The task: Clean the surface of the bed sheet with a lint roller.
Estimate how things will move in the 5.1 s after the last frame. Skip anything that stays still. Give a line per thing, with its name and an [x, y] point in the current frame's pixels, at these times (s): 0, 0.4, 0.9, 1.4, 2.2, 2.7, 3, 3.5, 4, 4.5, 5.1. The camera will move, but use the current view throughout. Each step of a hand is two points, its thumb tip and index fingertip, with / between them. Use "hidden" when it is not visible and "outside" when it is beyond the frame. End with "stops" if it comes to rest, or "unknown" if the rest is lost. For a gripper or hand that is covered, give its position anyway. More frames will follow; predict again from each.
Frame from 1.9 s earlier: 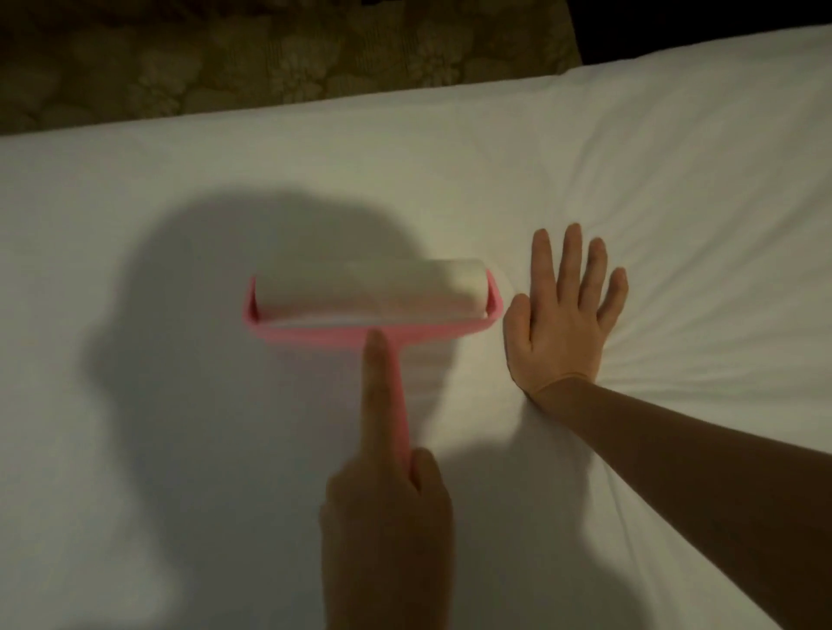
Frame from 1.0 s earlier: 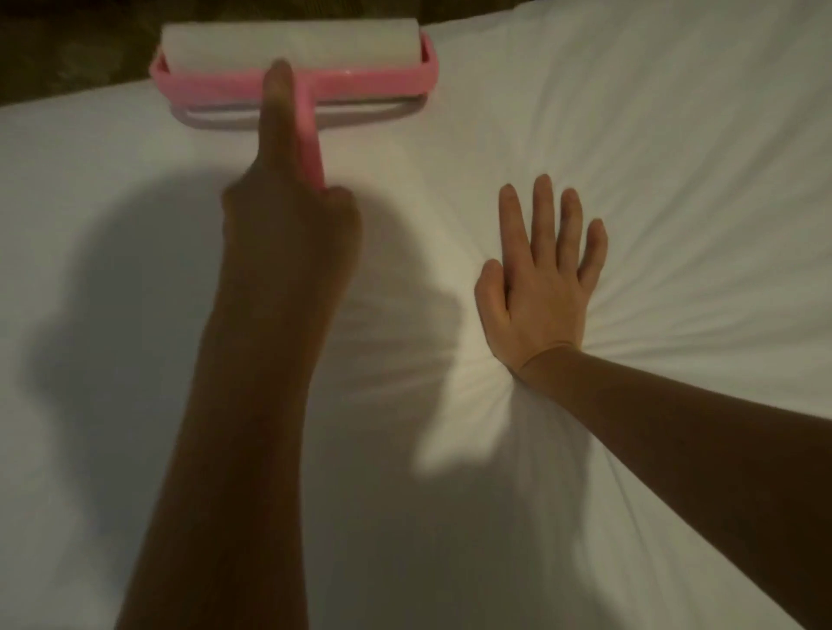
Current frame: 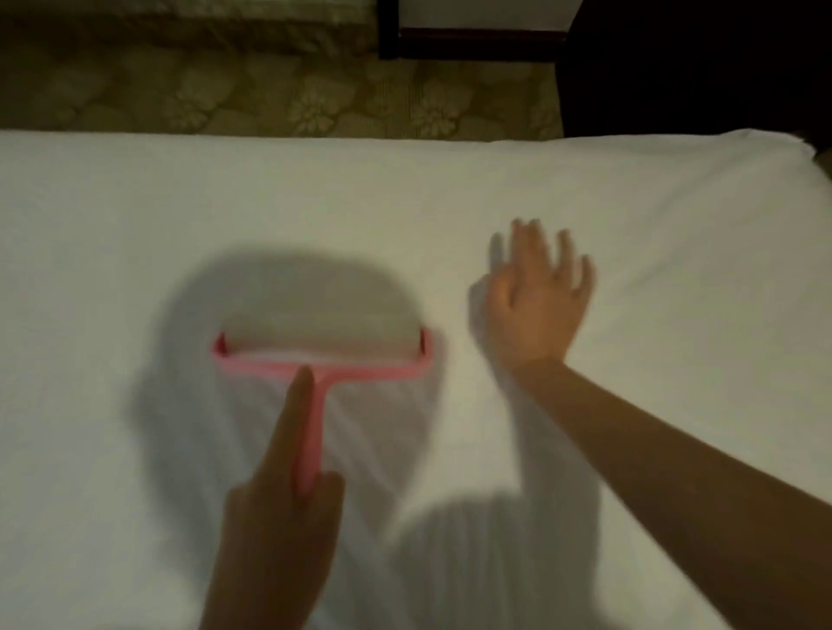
pink lint roller: [321, 365] [451, 156] [454, 190] [459, 208] [463, 232] [478, 164] [454, 335] [579, 360] [641, 296] [676, 191] [684, 207]
left hand: [337, 458]/[314, 347] [445, 219]/[434, 139] [450, 269]/[448, 181] [457, 282]/[453, 193] [459, 320]/[460, 221] [467, 232]/[462, 149] [445, 433]/[472, 332] [549, 440]/[588, 348] [621, 392]/[653, 288] [642, 262]/[665, 175] [650, 277]/[676, 190]
right hand: [507, 268]/[521, 230] [552, 286]/[570, 238] [550, 285]/[569, 238] [547, 280]/[571, 235] [548, 277]/[569, 235] [545, 278]/[565, 237] [543, 282]/[562, 240] [720, 296]/[728, 261] [702, 302]/[715, 265] stops

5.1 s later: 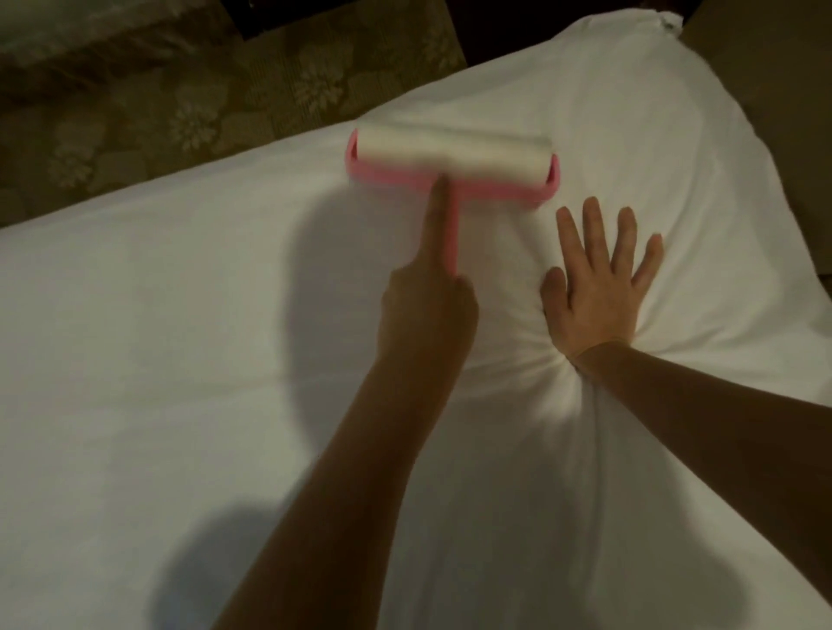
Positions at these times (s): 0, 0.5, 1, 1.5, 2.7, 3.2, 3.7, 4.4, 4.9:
pink lint roller: [452, 178] [462, 169] [447, 348] [510, 329] [578, 165] [644, 43] [694, 66] [308, 576] [297, 573]
left hand: [446, 271]/[434, 160] [446, 254]/[450, 148] [454, 445]/[448, 336] [505, 440]/[524, 321] [567, 284]/[593, 158] [616, 121]/[641, 21] [645, 137]/[683, 49] outside/[243, 618] outside/[272, 563]
right hand: [551, 261]/[565, 208] [554, 265]/[565, 209] [667, 281]/[699, 225] [647, 287]/[681, 234] [642, 288]/[679, 238] [642, 285]/[681, 235] [645, 284]/[683, 235] [633, 310]/[670, 251] [458, 401]/[467, 341]

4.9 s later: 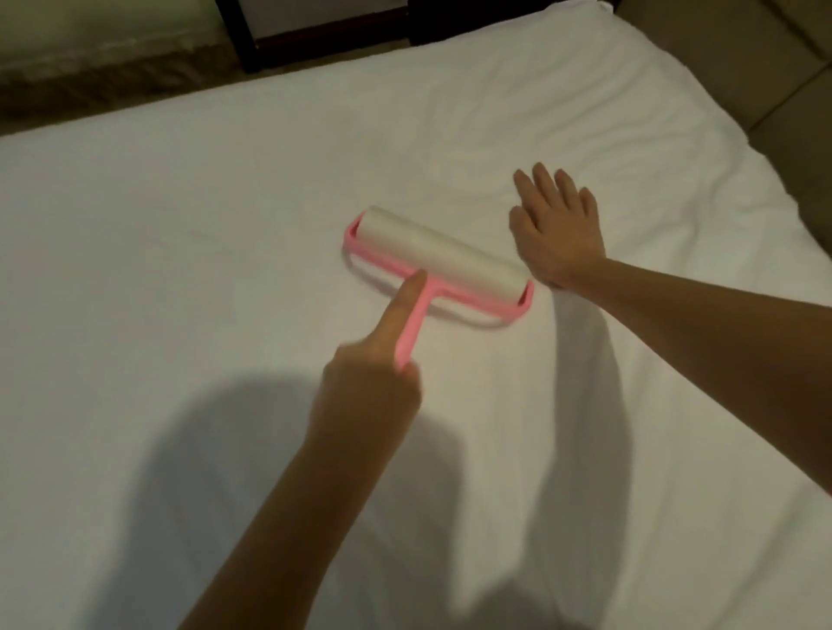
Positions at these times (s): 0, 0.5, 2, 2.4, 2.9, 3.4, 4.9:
pink lint roller: [435, 277] [233, 445] outside outside outside outside outside
left hand: [382, 359]/[410, 279] [207, 540]/[204, 446] outside outside outside outside outside
right hand: [518, 207]/[517, 169] [412, 326]/[411, 271] [370, 584]/[364, 479] [370, 598]/[362, 490] [379, 578]/[369, 495] [380, 578]/[372, 499] [76, 318]/[77, 258]

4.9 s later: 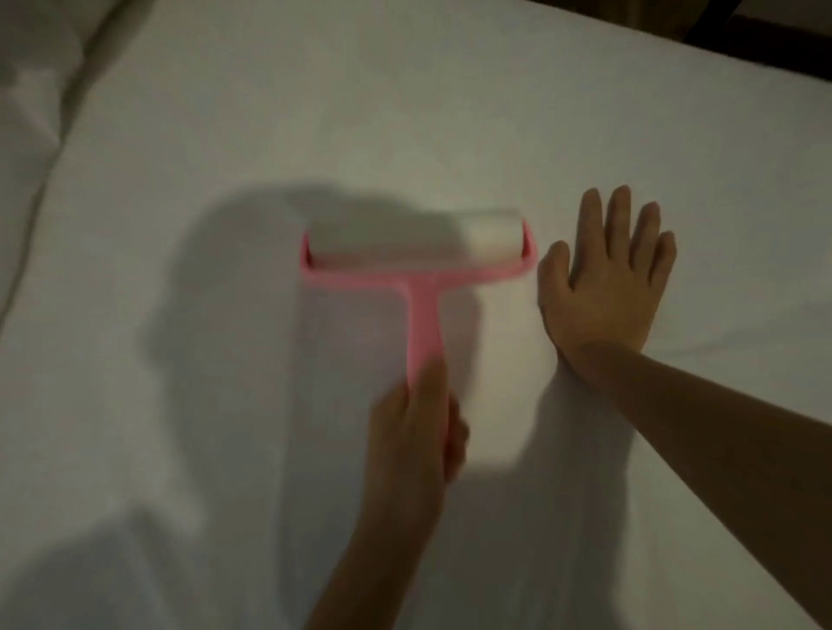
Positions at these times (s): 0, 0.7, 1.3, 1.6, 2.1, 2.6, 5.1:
pink lint roller: [420, 273] [434, 111] [448, 86] [449, 122] [475, 112] [451, 103] hidden
left hand: [440, 339]/[449, 413] [447, 178]/[465, 229] [445, 152]/[448, 205] [434, 181]/[412, 235] [450, 165]/[442, 216] [425, 169]/[408, 233] unknown
right hand: [560, 247]/[595, 189] [562, 248]/[598, 196] [562, 252]/[598, 200] [561, 255]/[596, 200] [560, 257]/[594, 200] [559, 214]/[587, 172] [486, 127]/[508, 77]

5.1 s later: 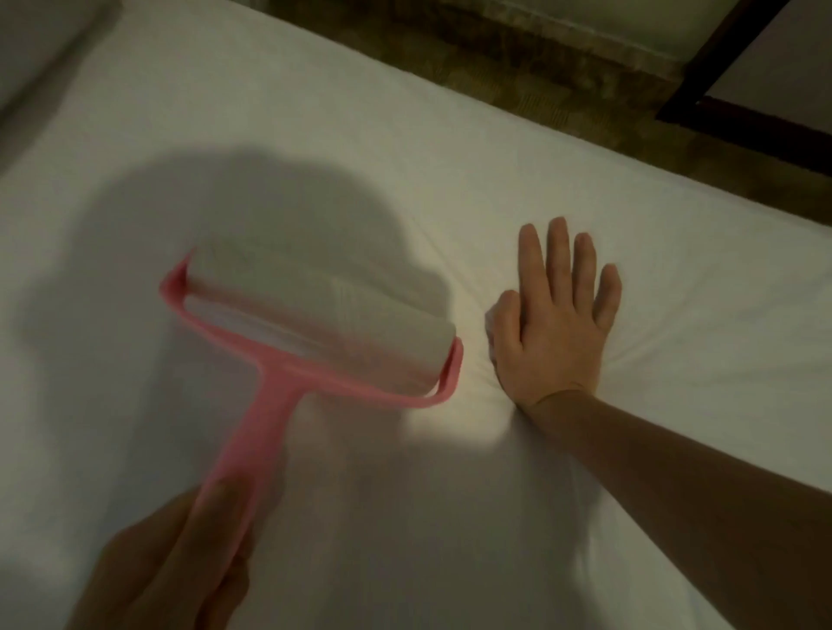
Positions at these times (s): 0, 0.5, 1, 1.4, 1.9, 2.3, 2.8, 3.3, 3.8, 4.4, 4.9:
pink lint roller: hidden hidden [167, 462] [210, 274] [32, 80] [64, 68] [88, 111] [133, 126] [196, 181] [155, 247] [187, 171]
right hand: [509, 284]/[533, 219] [511, 286]/[531, 212] [369, 250]/[372, 184] [374, 253]/[389, 192] [380, 252]/[391, 196] stops

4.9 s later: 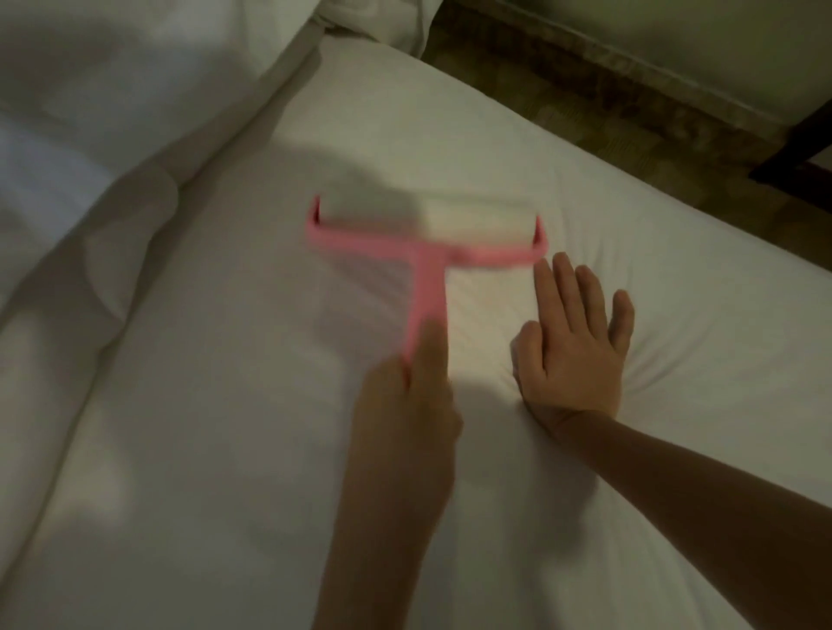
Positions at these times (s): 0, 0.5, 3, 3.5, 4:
pink lint roller: [428, 247] [429, 170] hidden [468, 440] [483, 577]
left hand: [434, 313]/[445, 381] [432, 213]/[447, 292] unknown
right hand: [532, 316]/[546, 259] [533, 316]/[547, 256] [583, 457]/[599, 379] [586, 456]/[594, 379] [612, 483]/[610, 386]

